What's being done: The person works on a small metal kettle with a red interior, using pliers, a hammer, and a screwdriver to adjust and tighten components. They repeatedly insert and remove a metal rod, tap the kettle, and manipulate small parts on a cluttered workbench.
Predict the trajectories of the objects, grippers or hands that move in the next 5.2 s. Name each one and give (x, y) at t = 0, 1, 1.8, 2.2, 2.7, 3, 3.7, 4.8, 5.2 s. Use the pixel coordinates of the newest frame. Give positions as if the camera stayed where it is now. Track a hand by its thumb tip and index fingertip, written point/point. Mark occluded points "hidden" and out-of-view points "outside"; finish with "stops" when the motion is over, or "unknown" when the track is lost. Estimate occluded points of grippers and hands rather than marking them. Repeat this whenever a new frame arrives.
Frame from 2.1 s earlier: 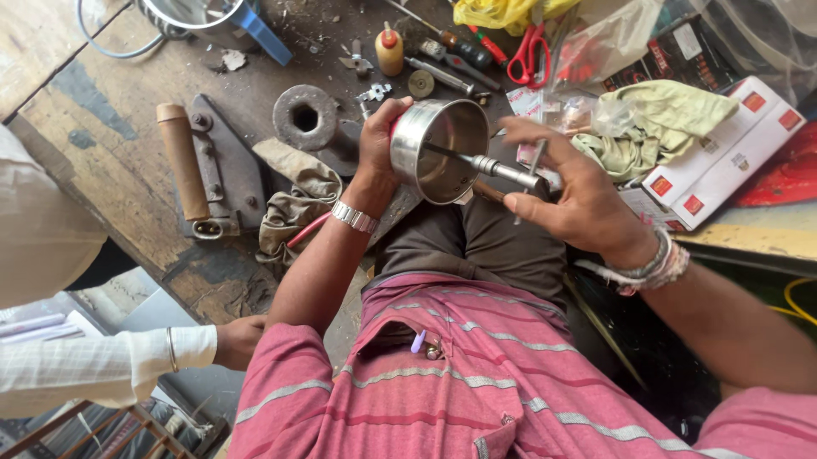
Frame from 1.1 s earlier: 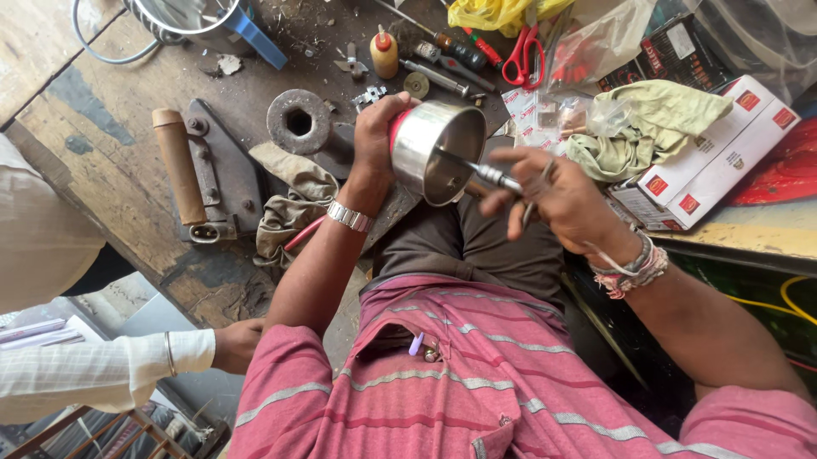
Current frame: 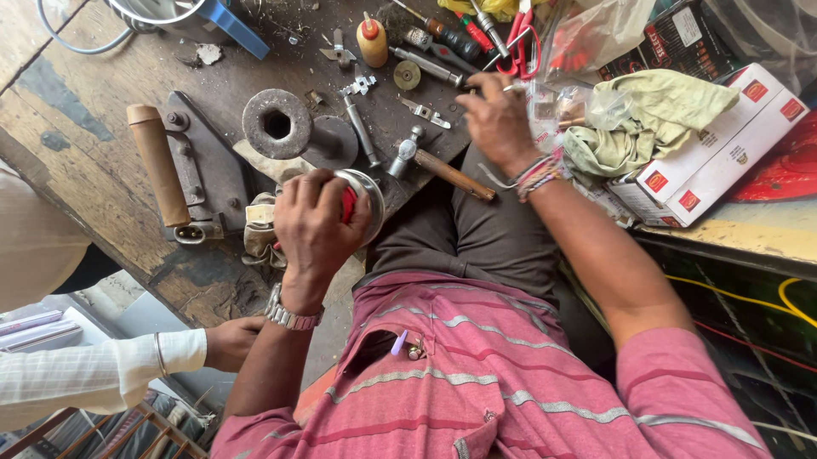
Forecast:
small steel jar with red base: (349, 208) (315, 206) (298, 203) stops
clear plastic bag of red parts: (585, 38) hidden (581, 35) (570, 38) (558, 40) (557, 46) (566, 46) stops
small red threaded part: hidden hidden hidden hidden hidden hidden (593, 49) (384, 140) (416, 202)
flat two-winged metal blade: (425, 112) (425, 112) (425, 112) (425, 112) (425, 112) (425, 112) (425, 112) (425, 112) (415, 98)
left hand: (358, 195)/(339, 186) (335, 204)/(308, 172) (415, 236)/(417, 217) (419, 237)/(420, 222) (420, 243)/(422, 232) (418, 240)/(421, 229) (406, 211)/(405, 198) (383, 146)/(385, 140) (411, 207)/(414, 200)

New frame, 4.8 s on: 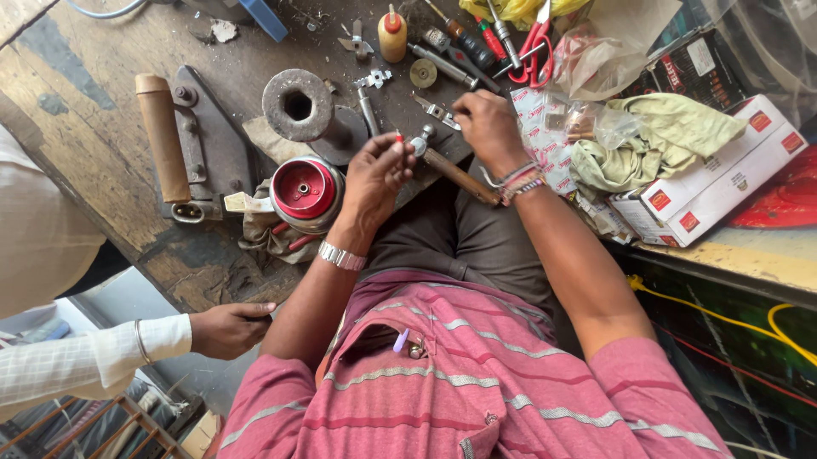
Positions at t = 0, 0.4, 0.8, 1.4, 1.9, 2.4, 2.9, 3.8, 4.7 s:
small red threaded part: (400, 138) (426, 203) (419, 158) (413, 163) (439, 148) (437, 143) (433, 144) (434, 140) (441, 134)
flat two-winged metal blade: (438, 112) (432, 100) (441, 105) (472, 104) (448, 126) (446, 139) (443, 142) (442, 129) (444, 130)
left hand: (399, 144)/(401, 138) (421, 207)/(424, 201) (417, 166)/(419, 159) (416, 170)/(417, 161) (437, 155)/(436, 142) (434, 153)/(431, 136) (431, 151)/(429, 137) (439, 133)/(445, 123) (440, 136)/(448, 127)
right hand: (449, 111)/(452, 102) (427, 99)/(438, 89) (444, 117)/(450, 103) (467, 114)/(473, 105) (472, 138)/(460, 133) (460, 146)/(455, 137) (449, 152)/(448, 141) (471, 97)/(487, 91) (445, 126)/(454, 118)

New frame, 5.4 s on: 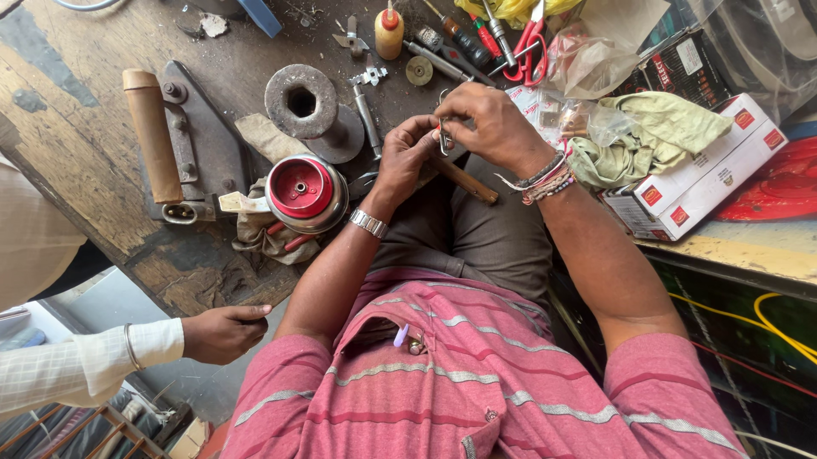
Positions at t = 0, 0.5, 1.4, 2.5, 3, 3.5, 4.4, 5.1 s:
flat two-winged metal blade: (443, 128) (443, 125) (440, 124) (433, 147) (438, 142) (435, 140) (436, 141) (438, 150)
left hand: (439, 129)/(446, 121) (440, 130)/(447, 123) (427, 121)/(437, 114) (430, 105)/(443, 125) (429, 103)/(443, 122) (433, 106)/(450, 120) (435, 109)/(443, 129) (440, 116)/(448, 135)
right hand: (448, 121)/(444, 111) (447, 122)/(450, 108) (441, 120)/(447, 114) (432, 136)/(442, 131) (440, 128)/(450, 123) (436, 127)/(449, 138) (447, 130)/(455, 143) (445, 146)/(455, 142)

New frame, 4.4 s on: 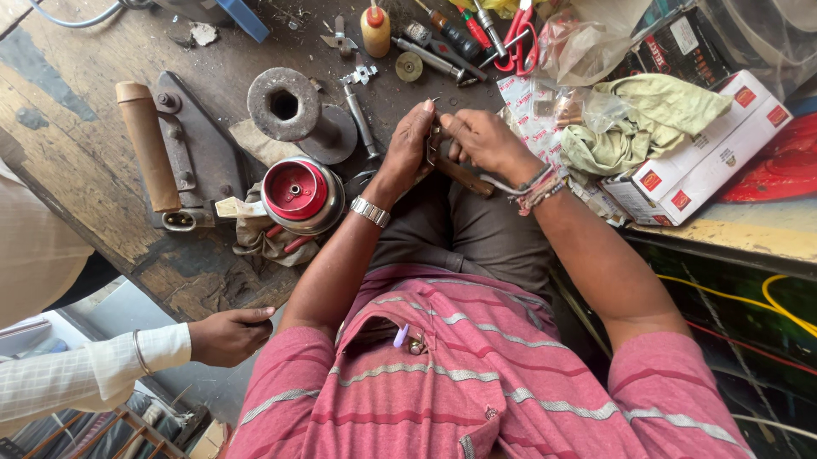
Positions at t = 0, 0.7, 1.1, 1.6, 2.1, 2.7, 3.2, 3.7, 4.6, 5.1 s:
flat two-winged metal blade: (431, 135) (434, 144) (437, 140) (452, 128) (442, 132) (445, 138) (432, 137) (322, 172) (413, 100) (416, 72)
red-handled pliers: (314, 235) (314, 235) (314, 235) (314, 235) (314, 235) (314, 235) (314, 235) (350, 212) (506, 210) (483, 151)
left hand: (429, 103)/(439, 123) (435, 110)/(444, 128) (427, 108)/(439, 123) (440, 130)/(440, 137) (440, 116)/(437, 132) (444, 132)/(442, 141) (432, 138)/(421, 144) (334, 182)/(323, 172) (417, 59)/(431, 83) (418, 51)/(428, 78)
right hand: (442, 123)/(451, 136) (442, 140)/(451, 136) (450, 136)/(454, 126) (456, 139)/(457, 122) (448, 142)/(449, 131) (451, 146)/(449, 167) (433, 170)/(437, 162) (365, 200)/(358, 189) (491, 186)/(474, 159) (491, 194)/(489, 160)

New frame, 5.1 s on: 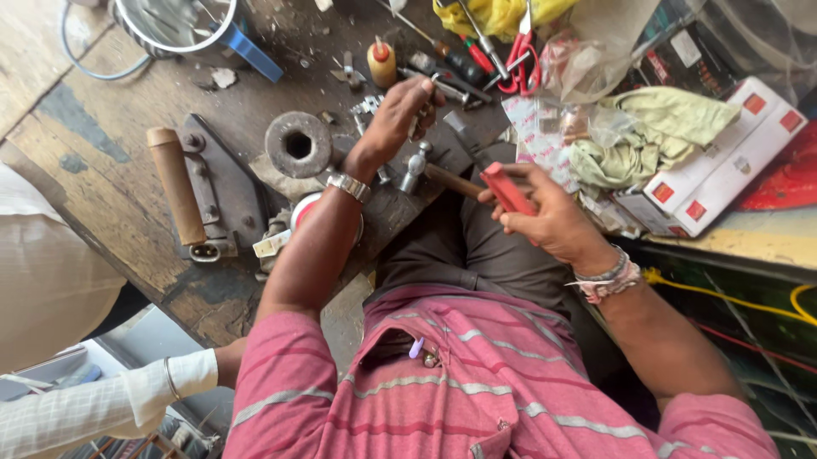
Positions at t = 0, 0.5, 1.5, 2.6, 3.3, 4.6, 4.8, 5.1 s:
small steel jar with red base: (319, 221) (319, 221) (319, 221) (319, 221) (319, 221) (331, 226) (353, 230) (392, 226)
flat two-winged metal blade: (425, 102) (440, 105) (448, 110) (451, 117) (437, 105) (500, 109) stops
red-handled pliers: (495, 176) (490, 177) (491, 181) (492, 184) (484, 166) (515, 172) stops
left hand: (426, 82)/(437, 106) (438, 92)/(446, 111) (446, 99)/(451, 118) (451, 105)/(457, 122) (435, 85)/(444, 98) (352, 240)/(323, 206) (374, 246)/(346, 217) (407, 250)/(388, 209)
right hand: (506, 216)/(502, 182) (505, 195)/(487, 191) (518, 208)/(480, 193) (518, 207)/(481, 195) (487, 207)/(468, 179) (502, 213)/(495, 186) (504, 218)/(497, 189) (503, 221)/(495, 191)

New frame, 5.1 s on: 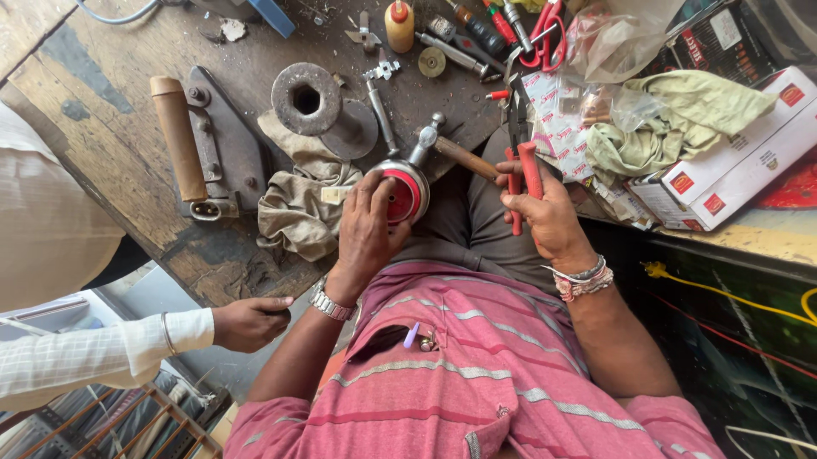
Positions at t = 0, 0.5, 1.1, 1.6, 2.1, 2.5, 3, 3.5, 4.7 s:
small red threaded part: (498, 94) (486, 93) (487, 90) hidden hidden hidden (451, 160) (505, 88) (464, 159)
flat two-winged metal blade: (512, 84) (498, 82) (501, 85) hidden hidden hidden (462, 160) (516, 89) (463, 159)
red-handled pliers: (521, 153) (510, 150) (515, 146) (489, 145) (500, 142) (503, 165) (521, 184) (523, 154) (568, 109)
beige rag: (304, 204) (314, 198) (338, 201) (411, 78) (424, 87) (440, 129) (346, 197) (285, 204) (285, 204)
left hand: (407, 221)/(392, 177) (304, 225)/(301, 173) (341, 211)/(304, 176) (411, 85)/(410, 61) (408, 75)/(428, 63) (426, 113)/(445, 104) (343, 209)/(329, 180) (360, 201)/(340, 161) (442, 139)/(463, 136)
right hand: (507, 199)/(502, 168) (500, 196)/(492, 168) (501, 194)/(498, 160) (496, 176)/(494, 146) (540, 178)/(526, 109) (546, 196)/(526, 136) (525, 213)/(544, 163) (519, 204)/(509, 158) (468, 178)/(468, 149)

